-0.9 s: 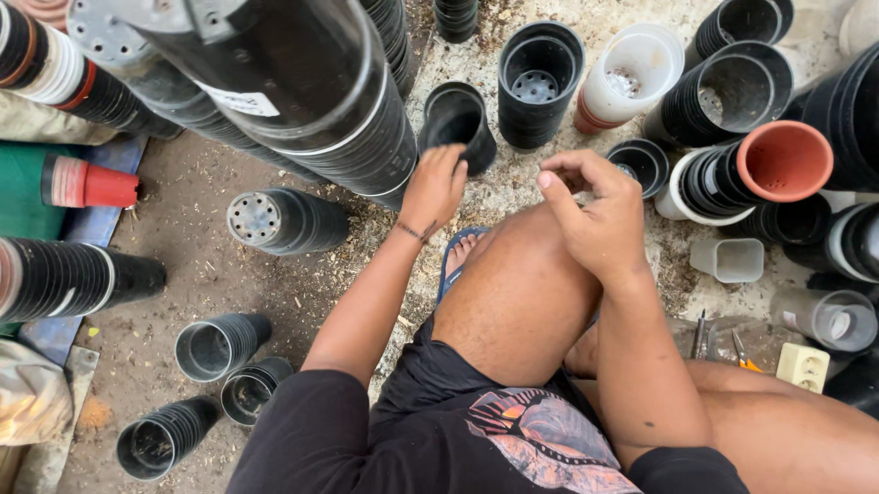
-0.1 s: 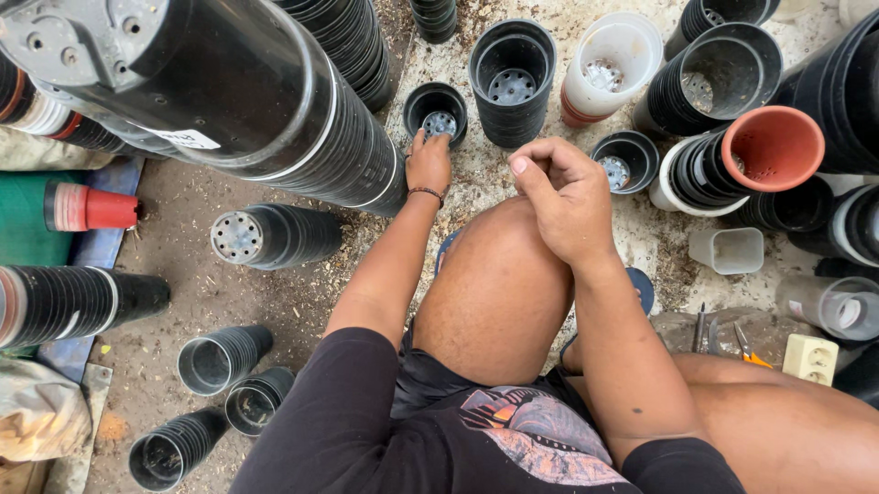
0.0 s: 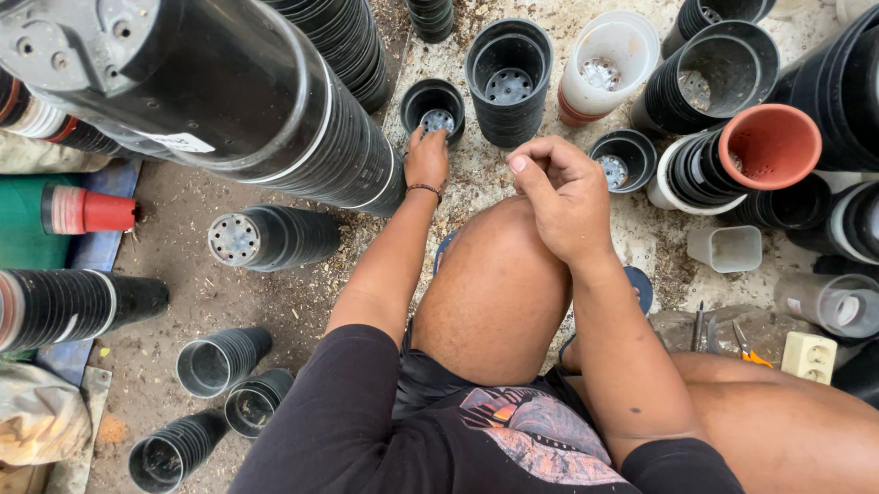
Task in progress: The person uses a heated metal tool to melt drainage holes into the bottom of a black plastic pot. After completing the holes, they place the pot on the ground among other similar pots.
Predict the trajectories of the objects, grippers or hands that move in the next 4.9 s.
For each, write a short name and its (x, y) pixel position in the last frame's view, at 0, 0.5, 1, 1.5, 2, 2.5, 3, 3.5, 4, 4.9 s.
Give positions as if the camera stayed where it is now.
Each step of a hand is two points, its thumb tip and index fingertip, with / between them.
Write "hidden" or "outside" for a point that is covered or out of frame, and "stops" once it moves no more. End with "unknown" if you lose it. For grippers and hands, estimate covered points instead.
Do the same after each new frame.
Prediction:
black plastic pot: (433, 113) (425, 100) (430, 88) (421, 135) stops
small dark gray plastic pot: (242, 239) (242, 239) (242, 239) (242, 239) (262, 227) (179, 263) (240, 289) (235, 280) (178, 337) (220, 342)
wide-rimmed dark gray plastic pot: hidden hidden hidden hidden hidden (219, 241) (225, 290) (226, 264) (260, 260) (300, 243)
left hand: (444, 142)/(447, 133) (428, 107)/(428, 100) (432, 100)/(431, 94) (454, 206)/(443, 187) (293, 224)/(220, 227) (153, 297)/(152, 264) (199, 330)/(231, 267) (197, 318)/(238, 257) (149, 384)/(180, 332) (204, 356)/(170, 367)
right hand: (516, 161)/(513, 163) (518, 145)/(514, 150) (520, 138)/(516, 143) (535, 139)/(532, 146) (489, 153)/(490, 161) (372, 199)/(375, 190) (258, 353)/(243, 349) (249, 327)/(243, 318) (301, 254)/(302, 253) (335, 241)/(338, 238)

